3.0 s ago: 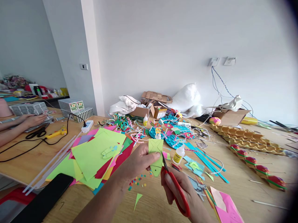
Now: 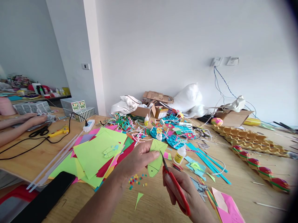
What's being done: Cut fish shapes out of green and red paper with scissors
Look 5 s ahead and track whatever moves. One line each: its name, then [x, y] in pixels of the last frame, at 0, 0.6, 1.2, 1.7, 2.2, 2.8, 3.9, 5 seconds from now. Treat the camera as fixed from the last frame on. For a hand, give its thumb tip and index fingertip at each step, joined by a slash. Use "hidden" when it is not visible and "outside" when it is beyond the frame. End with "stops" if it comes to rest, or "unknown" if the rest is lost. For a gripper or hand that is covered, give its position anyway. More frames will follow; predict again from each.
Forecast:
red-handled scissors: [173, 180] [173, 179] [173, 179] [173, 178] [173, 179] [176, 188] [172, 184] [173, 183]
green paper fish: [157, 156] [158, 156] [158, 156] [157, 157] [158, 158] [167, 161] [172, 163] [174, 163]
left hand: [161, 153]/[163, 158] [161, 151]/[165, 155] [161, 152]/[167, 156] [161, 151]/[163, 156] [160, 147]/[158, 152] [163, 150]/[161, 152] [166, 152]/[162, 159] [166, 153]/[163, 160]
right hand: [160, 172]/[166, 189] [160, 171]/[165, 187] [162, 171]/[166, 188] [161, 172]/[167, 189] [161, 169]/[162, 186] [166, 169]/[166, 190] stops

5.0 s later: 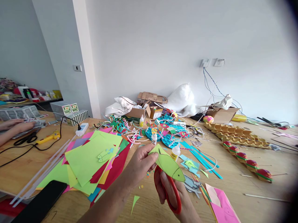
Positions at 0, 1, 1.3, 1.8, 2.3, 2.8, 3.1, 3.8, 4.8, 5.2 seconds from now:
red-handled scissors: [167, 183] [167, 184] [168, 185] [169, 190] [169, 192] [170, 191] [168, 191] [179, 155] [180, 146] [181, 151]
green paper fish: [167, 163] [166, 167] [166, 168] [166, 171] [167, 174] [168, 174] [168, 176] [160, 171] [152, 150] [153, 145]
left hand: [159, 153]/[156, 161] [158, 153]/[155, 162] [157, 151]/[152, 162] [158, 154]/[151, 163] [160, 155]/[153, 164] [161, 155]/[152, 163] [161, 157]/[151, 164] [157, 162]/[153, 166] [144, 139]/[147, 142] [153, 146]/[154, 152]
right hand: [159, 169]/[159, 191] [156, 170]/[158, 190] [155, 170]/[157, 189] [154, 173]/[158, 186] [151, 166]/[161, 191] [150, 163]/[165, 192] [149, 168]/[164, 193] [160, 158]/[164, 153] [163, 148]/[168, 147] [165, 147]/[170, 147]

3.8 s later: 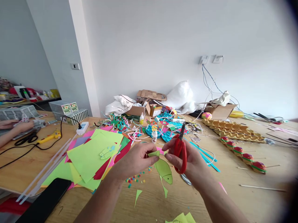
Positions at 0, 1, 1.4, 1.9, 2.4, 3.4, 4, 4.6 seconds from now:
red-handled scissors: [180, 151] [181, 142] [182, 146] [181, 140] [177, 138] [176, 172] [180, 160] [181, 174]
green paper fish: [162, 166] [154, 146] [154, 141] [153, 150] [154, 151] [155, 153] [160, 157] [158, 155]
left hand: [159, 157]/[155, 162] [147, 136]/[149, 139] [156, 142]/[156, 148] [157, 149]/[156, 151] unknown
right hand: [163, 153]/[166, 149] [165, 144]/[170, 143] [167, 143]/[172, 143] [166, 144]/[170, 144] [162, 139]/[166, 141] [166, 164]/[170, 178] [163, 158]/[167, 156] [167, 170]/[171, 178]

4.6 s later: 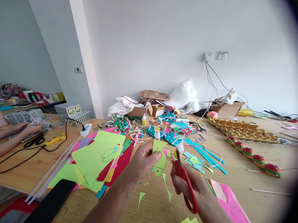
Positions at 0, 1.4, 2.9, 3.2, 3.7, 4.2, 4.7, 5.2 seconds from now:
red-handled scissors: [184, 177] [183, 187] [184, 187] [183, 186] [184, 187] stops
green paper fish: [159, 157] [161, 161] [161, 163] stops
left hand: [164, 153]/[169, 152] [166, 156]/[170, 157] [166, 157]/[164, 162] [165, 157]/[166, 161] [165, 158]/[169, 162] [165, 156]/[166, 162] [166, 157]/[170, 164] [166, 156]/[173, 161]
right hand: [169, 173]/[174, 182] [168, 176]/[173, 196] [169, 177]/[177, 198] [169, 177]/[178, 197] [169, 178]/[180, 197] [169, 178]/[182, 197] [168, 178]/[182, 198] [171, 177]/[179, 196]

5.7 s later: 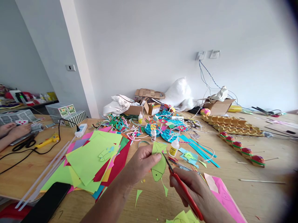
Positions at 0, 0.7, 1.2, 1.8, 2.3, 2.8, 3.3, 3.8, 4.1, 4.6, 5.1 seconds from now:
red-handled scissors: [180, 181] [180, 182] [180, 183] [180, 182] [180, 181] [196, 165] [184, 144] [180, 146] [177, 147] [184, 145] [178, 148]
green paper fish: [159, 161] [159, 161] [159, 161] [160, 162] [160, 161] [159, 161] [163, 155] [149, 144] [148, 144] [155, 139] [150, 143]
left hand: [162, 154]/[167, 159] [163, 154]/[165, 161] [162, 154]/[166, 161] [164, 155]/[169, 159] [163, 154]/[168, 160] [162, 154]/[162, 162] [161, 158]/[159, 161] [160, 148]/[157, 156] [156, 145]/[152, 156] [141, 136]/[154, 144] [147, 140]/[148, 143]
right hand: [165, 174]/[175, 193] [167, 173]/[172, 192] [167, 173]/[177, 192] [167, 176]/[178, 193] [166, 175]/[178, 192] [179, 164]/[181, 165] [171, 151]/[176, 150] [163, 144]/[169, 143] [159, 147]/[165, 145] [165, 144]/[171, 142] [161, 147]/[166, 146]

